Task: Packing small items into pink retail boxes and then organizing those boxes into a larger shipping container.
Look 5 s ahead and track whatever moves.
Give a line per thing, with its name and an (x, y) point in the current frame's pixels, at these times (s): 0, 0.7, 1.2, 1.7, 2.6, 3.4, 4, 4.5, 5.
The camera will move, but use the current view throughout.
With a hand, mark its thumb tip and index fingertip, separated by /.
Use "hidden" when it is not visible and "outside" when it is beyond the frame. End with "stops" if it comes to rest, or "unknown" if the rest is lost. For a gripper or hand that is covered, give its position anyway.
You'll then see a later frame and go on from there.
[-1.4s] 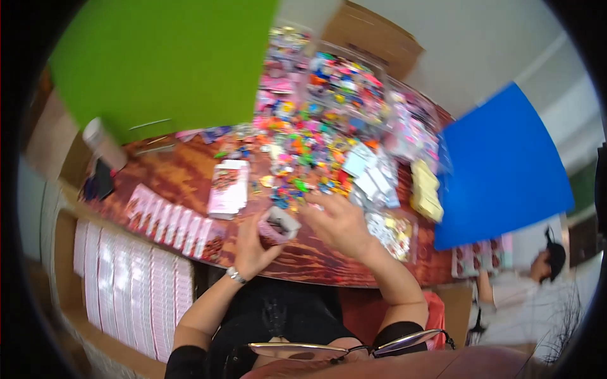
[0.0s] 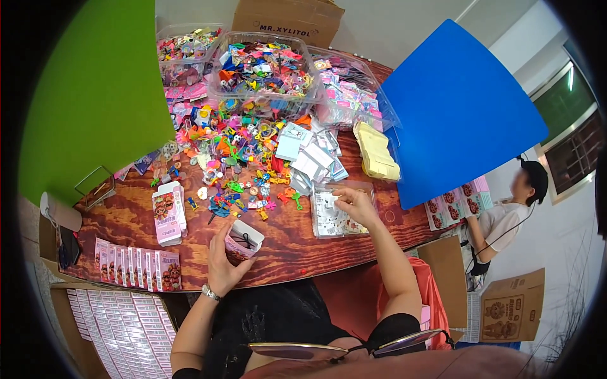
pink retail box: (243, 244) (246, 243) (248, 243) (249, 244) (220, 245) (210, 249) (205, 260) (201, 259) (195, 260)
right hand: (337, 202)/(336, 194) (355, 216)/(354, 208) (346, 203)/(345, 194) (352, 197)/(352, 195) (248, 238)/(244, 229) (247, 238)/(239, 222) (241, 243)/(234, 232) (238, 243)/(227, 236) (239, 249)/(228, 235)

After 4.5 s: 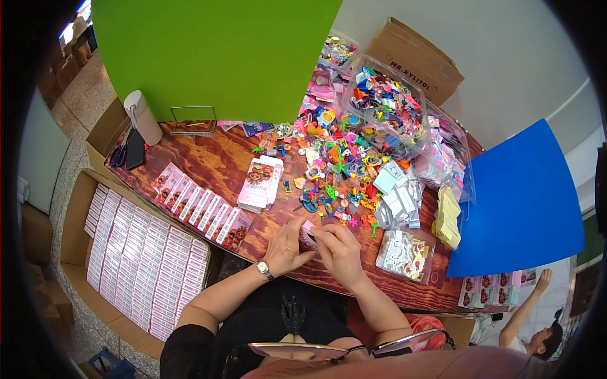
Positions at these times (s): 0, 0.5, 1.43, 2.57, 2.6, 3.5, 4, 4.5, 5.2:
pink retail box: (307, 236) (305, 234) (230, 225) (227, 229) stops
pink retail box: (260, 182) (260, 182) (261, 182) (287, 185) (295, 184) (306, 189) (301, 195) (288, 209) (297, 224)
left hand: (313, 252)/(304, 213) (309, 250)/(296, 209) (249, 234)/(246, 211) (263, 208)/(233, 178) (260, 207)/(232, 179) (254, 226)/(248, 204) (290, 224)/(265, 194) (304, 231)/(278, 199) (296, 236)/(292, 216)
right hand: (320, 239)/(316, 228) (318, 244)/(319, 228) (267, 211)/(264, 194) (297, 222)/(294, 212) (300, 221)/(298, 210) (278, 216)/(284, 195) (314, 211)/(317, 205) (302, 239)/(309, 218) (315, 217)/(308, 212)

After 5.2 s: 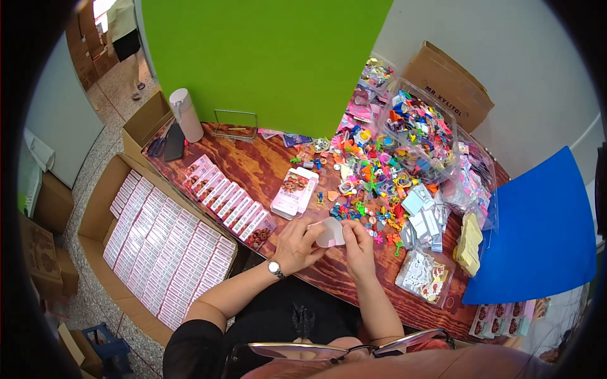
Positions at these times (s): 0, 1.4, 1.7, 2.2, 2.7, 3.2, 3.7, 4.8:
light blue card packet: (414, 202) (414, 202) (414, 202) (422, 203) (411, 197) (338, 228) (332, 234) (325, 233)
left hand: (324, 246)/(324, 225) (328, 259)/(325, 212) (333, 271)/(326, 215) (329, 259)/(318, 226) (328, 253)/(314, 221) (328, 254)/(315, 221) (325, 257)/(315, 224) (324, 258)/(312, 225)
right hand: (345, 229)/(339, 224) (339, 240)/(342, 225) (344, 241)/(338, 231) (409, 205)/(421, 193) (424, 201)/(424, 196) (351, 235)/(351, 226) (352, 188)/(355, 181) (377, 199)/(373, 195)

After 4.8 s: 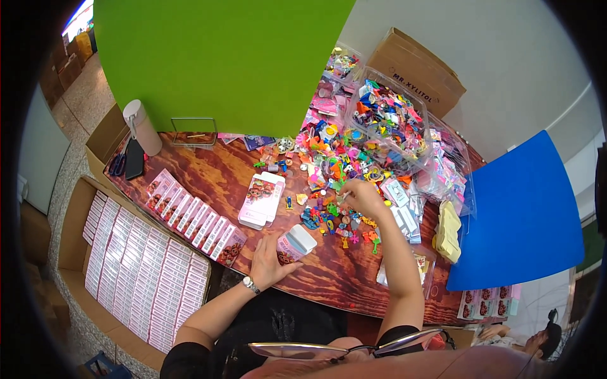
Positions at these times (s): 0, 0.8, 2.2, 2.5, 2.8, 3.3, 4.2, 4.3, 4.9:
pink retail box: (294, 245) (298, 238) (319, 253) (321, 253) (325, 252) (331, 250) (322, 249) stops
light blue card packet: (297, 243) hidden (333, 253) (335, 253) (338, 252) (343, 251) hidden hidden hidden
small pale plastic toy: (343, 196) (307, 222) hidden hidden hidden hidden hidden hidden hidden
small white sticker: hidden hidden hidden hidden (405, 251) (374, 246) hidden hidden hidden
left hand: (299, 264)/(283, 232) (305, 257)/(287, 226) (316, 271)/(315, 237) (317, 272)/(315, 237) unknown
right hand: (348, 196)/(343, 192) (310, 221)/(301, 211) (404, 260)/(406, 257) (403, 260)/(409, 255) (408, 258)/(413, 257) (383, 247)/(384, 242) (322, 266)/(325, 250) (324, 263)/(329, 248) (332, 254)/(336, 242)

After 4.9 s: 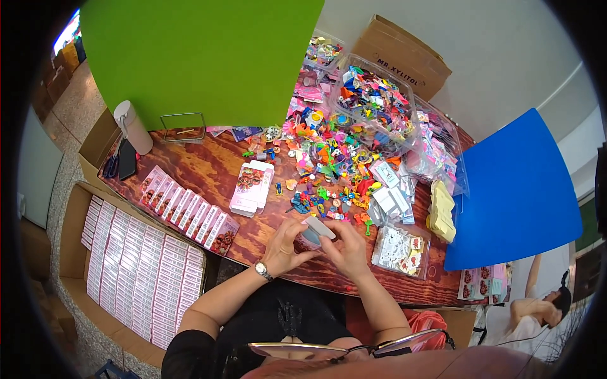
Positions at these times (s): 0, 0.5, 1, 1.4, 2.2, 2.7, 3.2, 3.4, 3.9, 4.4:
pink retail box: (313, 235) (305, 236) (306, 236) (304, 236) (281, 237) (246, 231) (240, 234) (237, 234) (240, 235) (242, 235)
left hand: (316, 252)/(306, 225) (312, 252)/(303, 219) (310, 253)/(302, 217) (306, 250)/(296, 214) (275, 256)/(269, 220) (214, 235)/(197, 213) (157, 200)/(154, 191) (149, 189)/(147, 181) (144, 174)/(143, 170) (162, 193)/(159, 196)
right hand: (324, 236)/(328, 224) (318, 242)/(318, 232) (317, 237)/(316, 226) (316, 243)/(315, 228) (277, 246)/(278, 224) (255, 240)/(255, 209) (245, 250)/(249, 218) (243, 252)/(245, 221) (244, 252)/(249, 221) (244, 248)/(254, 218)

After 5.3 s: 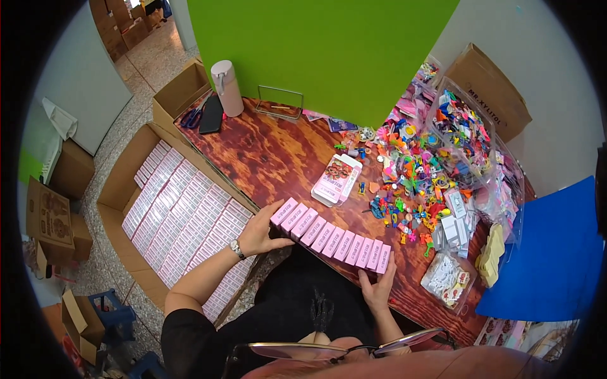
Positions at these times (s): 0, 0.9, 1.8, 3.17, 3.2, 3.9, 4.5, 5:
pink retail box: (383, 259) (373, 255) (373, 249) hidden hidden hidden hidden hidden
row of pink retail boxes: (329, 239) (327, 237) (325, 240) (138, 180) (134, 181) (118, 193) (122, 207) (126, 203)
left hand: (291, 243)/(284, 203) (298, 249)/(281, 209) (299, 249)/(271, 217) (123, 216)/(112, 206) (120, 215)/(109, 206) (113, 218)/(99, 211) (121, 227)/(104, 225) (118, 219)/(111, 222)
right hand: (363, 272)/(391, 252) (354, 267)/(383, 248) (363, 266)/(382, 239) (175, 161)/(177, 147) (169, 159)/(171, 147) (139, 181)/(139, 172) (141, 197)/(135, 188) (143, 186)/(142, 175)

